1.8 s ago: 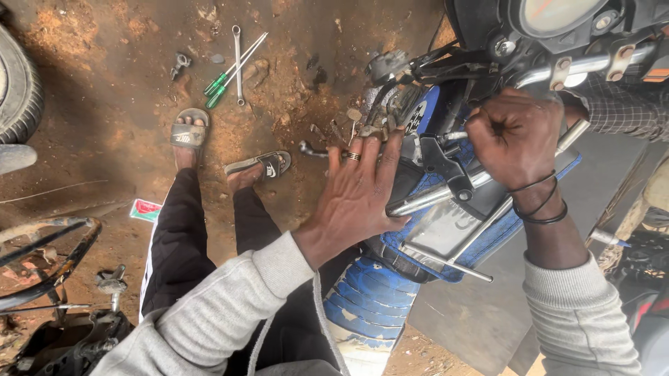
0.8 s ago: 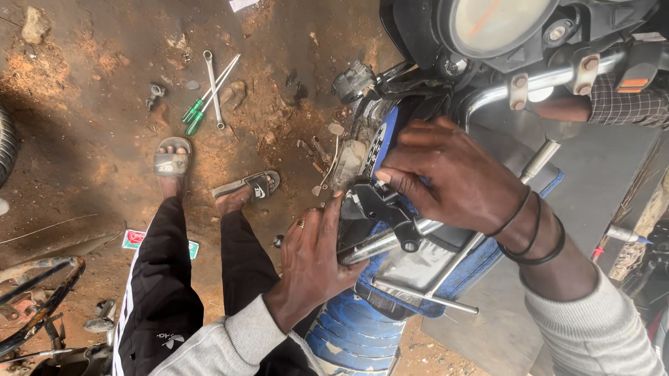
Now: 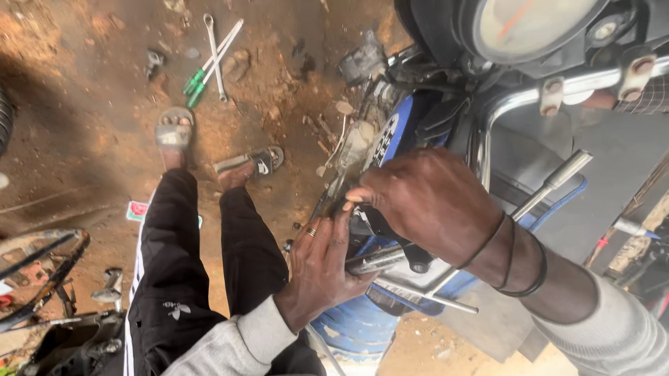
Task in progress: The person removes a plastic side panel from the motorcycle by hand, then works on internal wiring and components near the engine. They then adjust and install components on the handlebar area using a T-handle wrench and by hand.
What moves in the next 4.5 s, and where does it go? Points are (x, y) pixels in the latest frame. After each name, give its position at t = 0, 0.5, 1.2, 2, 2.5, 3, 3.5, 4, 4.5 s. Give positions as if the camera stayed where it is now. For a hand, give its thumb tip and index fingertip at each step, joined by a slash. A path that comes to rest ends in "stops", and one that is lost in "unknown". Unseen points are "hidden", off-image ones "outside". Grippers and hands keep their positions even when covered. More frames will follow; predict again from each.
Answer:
steel T-handle socket wrench: (506, 223) (506, 223) (506, 223) (506, 223) (483, 223) (414, 336) (405, 335) (432, 342) (432, 342)
blue and black tank bag with clear pocket: (481, 225) (481, 225) (481, 225) (481, 225) (481, 225) (452, 239) (450, 229) (497, 278) (585, 321)
chrome handlebar with gauge cluster: (593, 81) (602, 83) (596, 86) (606, 128) (541, 76) stops
left hand: (379, 258)/(346, 204) (383, 267)/(349, 202) (354, 236)/(357, 196) (374, 304)/(366, 256) (457, 290)/(494, 268) (449, 300)/(442, 258) (437, 288)/(425, 251) (526, 323)/(506, 292) (617, 353)/(586, 325)
right hand: (376, 202)/(377, 196) (435, 197)/(422, 198) (421, 187)/(422, 183) (484, 271)/(518, 245) (449, 297)/(463, 295) (387, 373)/(393, 373) (368, 369)/(380, 369) (433, 368)/(451, 345) outside

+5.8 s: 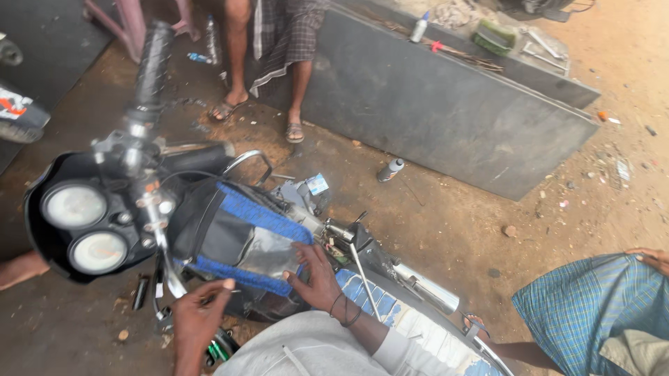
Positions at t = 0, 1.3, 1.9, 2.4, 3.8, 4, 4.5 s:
blue and black tank bag with clear pocket: (251, 238) (243, 252) stops
chrome handlebar with gauge cluster: (154, 212) (145, 232) (135, 251) stops
left hand: (231, 289)/(228, 284) (189, 334)/(177, 329) (188, 338)/(178, 333) (189, 336)/(181, 331) (193, 332)/(181, 328) (192, 338)/(182, 331) (189, 338)/(182, 332)
right hand: (289, 278)/(293, 252) (171, 336)/(165, 334) (179, 340)/(174, 339) (177, 340)/(176, 332) (179, 343)/(172, 340) stops

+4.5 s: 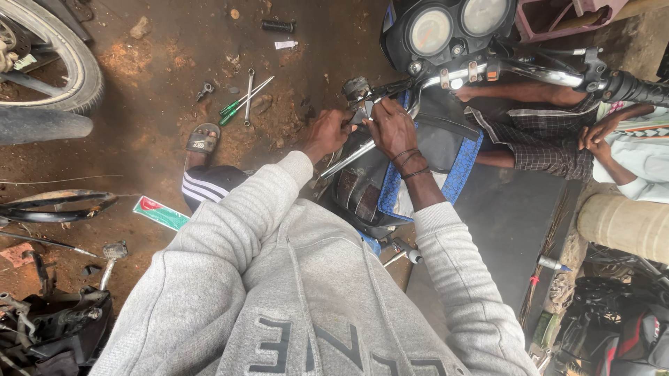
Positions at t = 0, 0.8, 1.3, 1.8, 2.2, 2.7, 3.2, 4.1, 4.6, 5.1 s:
left hand: (354, 128)/(353, 117) (356, 125)/(351, 103) (352, 127)/(353, 115) (351, 128)/(352, 108) (353, 127)/(355, 109) (353, 122)/(357, 106) (360, 109)/(362, 108) (360, 106)/(363, 107) (361, 110)/(362, 110) (355, 102)/(358, 99)

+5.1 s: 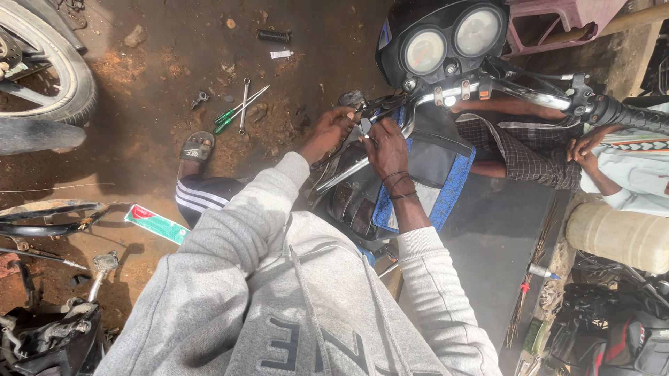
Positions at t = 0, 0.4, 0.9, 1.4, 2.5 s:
left hand: (350, 120)/(353, 116) (342, 163)/(339, 143) (337, 154)/(337, 140) (330, 157)/(335, 140) (336, 158)/(336, 143)

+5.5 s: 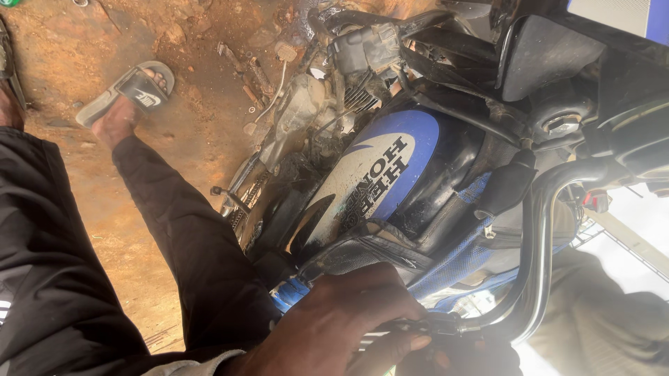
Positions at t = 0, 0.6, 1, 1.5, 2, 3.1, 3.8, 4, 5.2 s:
black clutch lever: (382, 330) (383, 341) (376, 343) (365, 362) (366, 355) (358, 355) (358, 360) (358, 363) (362, 374)
left hand: (419, 350)/(415, 326) (425, 354)/(409, 339) (416, 345)/(408, 332) outside/(393, 335) (369, 373)/(372, 336) (371, 374)/(368, 336) outside/(372, 339) outside/(369, 344) outside/(368, 352)

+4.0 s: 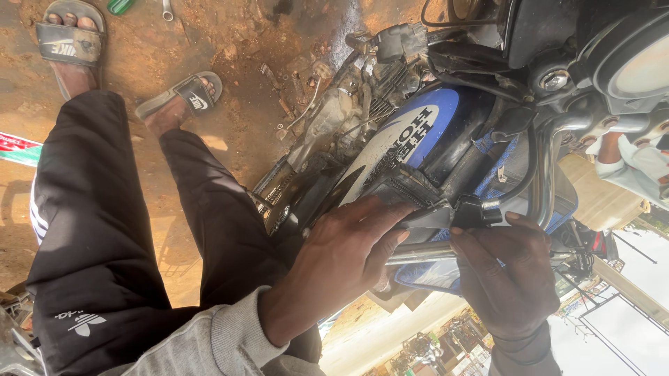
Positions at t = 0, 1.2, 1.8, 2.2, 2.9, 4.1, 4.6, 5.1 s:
steel T-handle socket wrench: hidden hidden hidden hidden hidden hidden outside (397, 360)
black clutch lever: (402, 222) (407, 225) (410, 218) (412, 216) (392, 236) (392, 221) (464, 304) (453, 273)
chrome handlebar with gauge cluster: (625, 122) (625, 122) (625, 122) (625, 122) (625, 122) (625, 122) (632, 143) (620, 130)
left hand: (405, 237)/(412, 208) (404, 245)/(413, 204) (389, 224)/(415, 193) (396, 225)/(416, 191) (366, 255)/(377, 217) (402, 240)/(375, 206) (480, 321)/(474, 291) (480, 273)/(467, 262)
right hand: (450, 235)/(461, 230) (471, 255)/(462, 231) (450, 233)/(469, 230) (449, 232)/(469, 230) (451, 239)/(476, 239) (449, 237)/(467, 236) (471, 305)/(501, 318) (394, 345)/(400, 339)

